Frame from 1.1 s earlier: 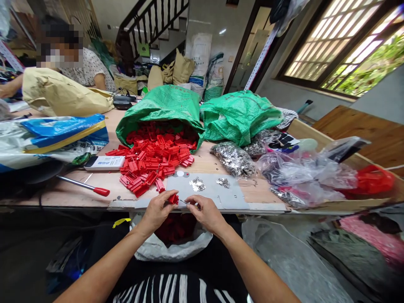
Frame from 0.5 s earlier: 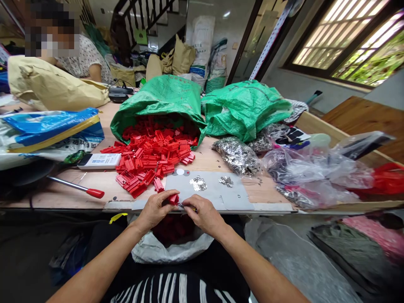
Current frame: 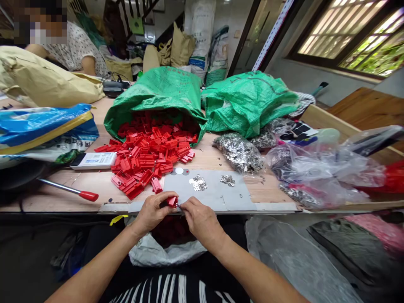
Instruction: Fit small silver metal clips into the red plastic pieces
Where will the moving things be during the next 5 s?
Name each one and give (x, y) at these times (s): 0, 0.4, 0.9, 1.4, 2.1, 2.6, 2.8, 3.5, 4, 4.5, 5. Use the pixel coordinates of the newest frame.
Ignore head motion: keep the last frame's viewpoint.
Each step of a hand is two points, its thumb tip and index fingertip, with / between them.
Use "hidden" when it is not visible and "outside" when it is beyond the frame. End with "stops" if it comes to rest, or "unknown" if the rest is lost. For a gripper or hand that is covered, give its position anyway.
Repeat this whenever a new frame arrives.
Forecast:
red plastic piece: (172, 201) (171, 202) (173, 203) (172, 200) (163, 216) (166, 223) (164, 222) hidden hidden hidden hidden
red plastic piece: (157, 184) (157, 184) (157, 184) (157, 184) (157, 184) (157, 184) (157, 184) (157, 184) (157, 184) (161, 226) (164, 236)
thin metal pick tool: (181, 207) (181, 209) (180, 211) hidden hidden hidden hidden hidden hidden (197, 211) hidden
left hand: (174, 207)/(178, 196) (175, 208)/(178, 198) (174, 210)/(179, 199) (174, 209)/(180, 196) (159, 207)/(163, 208) (161, 210)/(168, 214) (160, 210)/(167, 214) (165, 231)/(165, 218) (158, 219)/(160, 214) (167, 225)/(165, 211) (178, 231)/(169, 220)
right hand: (185, 209)/(179, 209) (185, 209)/(180, 208) (184, 210)/(178, 209) (181, 209)/(174, 205) (174, 225)/(166, 207) (175, 218)/(168, 216) (175, 217)/(167, 218) (165, 205)/(165, 198) (163, 186)/(165, 186) (188, 214)/(188, 216) (237, 184)/(236, 181)

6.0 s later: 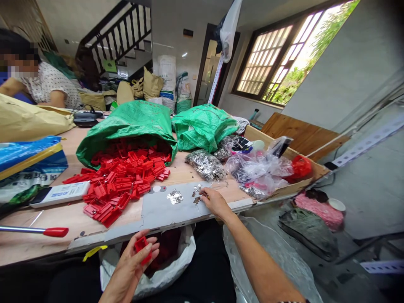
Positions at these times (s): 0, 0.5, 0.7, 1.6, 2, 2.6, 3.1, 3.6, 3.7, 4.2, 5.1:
red plastic piece: (143, 250) (143, 250) (143, 250) (144, 251) (144, 250) (150, 249) stops
right hand: (203, 197)/(200, 195) (201, 196)/(199, 197) (204, 197)/(200, 196) (206, 195)/(203, 194) (207, 197)/(204, 195) (197, 194)/(193, 192) (196, 197)/(195, 196) (193, 202)/(193, 201) (192, 204)/(192, 203) (200, 191)/(197, 189) (194, 194)/(192, 193)

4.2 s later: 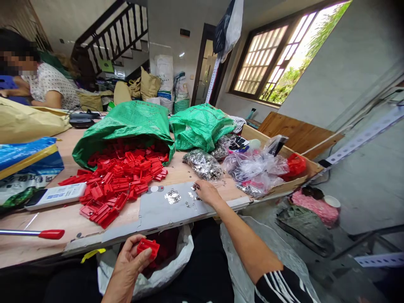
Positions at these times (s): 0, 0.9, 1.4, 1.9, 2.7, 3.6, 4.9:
right hand: (198, 190)/(194, 188) (192, 194)/(190, 193) (196, 194)/(193, 193) (200, 185)/(199, 186) (205, 190)/(202, 191) (195, 195)/(196, 194) (197, 191)/(197, 191)

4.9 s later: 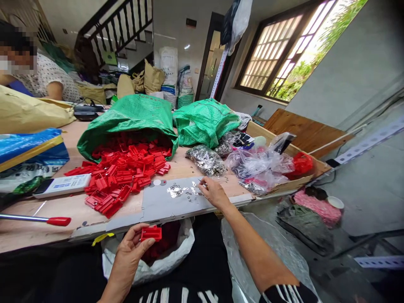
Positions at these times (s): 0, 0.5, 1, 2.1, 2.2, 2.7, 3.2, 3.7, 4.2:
thin metal pick tool: hidden (176, 208) (162, 223) (163, 224) (163, 221) (164, 219) (169, 216) (164, 221) hidden
small silver metal clip: hidden (166, 220) (157, 225) (156, 227) (155, 227) (156, 227) (158, 224) hidden hidden
right hand: (199, 186)/(199, 187) (169, 214)/(169, 217) (161, 225)/(159, 227) (158, 228)/(159, 232) (157, 228)/(159, 231) (160, 227)/(161, 231) (161, 224)/(162, 227) (155, 233)/(164, 229) (184, 192)/(182, 193)

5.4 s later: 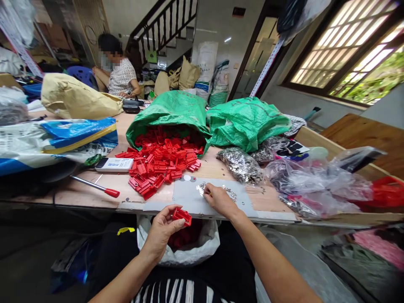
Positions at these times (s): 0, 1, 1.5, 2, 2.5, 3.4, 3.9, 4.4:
red plastic piece: (182, 217) (180, 217) (177, 207) (179, 204) (182, 207) (181, 202) (181, 202) (183, 204)
thin metal pick tool: hidden (194, 194) (194, 197) (193, 208) (194, 205) (190, 207) (188, 208) (195, 208)
small silver metal clip: hidden hidden (191, 200) (188, 208) (191, 209) (186, 206) (185, 205) hidden
left hand: (185, 219)/(181, 207) (184, 218)/(180, 206) (179, 209)/(177, 194) (180, 205)/(179, 192) (184, 211)/(182, 197) (183, 209)/(186, 199) (184, 209)/(186, 200) (188, 210)/(186, 200)
right hand: (207, 194)/(205, 194) (198, 198)/(196, 196) (194, 200)/(190, 200) (191, 210)/(185, 211) (193, 210)/(191, 206) (193, 209)/(189, 209) (192, 210)/(188, 210) (198, 212)/(194, 209)

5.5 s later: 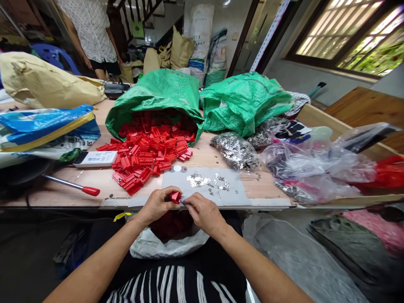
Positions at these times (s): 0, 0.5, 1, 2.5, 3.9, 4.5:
left hand: (179, 205)/(182, 196) (180, 204)/(181, 197) (179, 205)/(180, 196) (179, 205)/(181, 197) (178, 206)/(181, 197) (177, 206)/(173, 197)

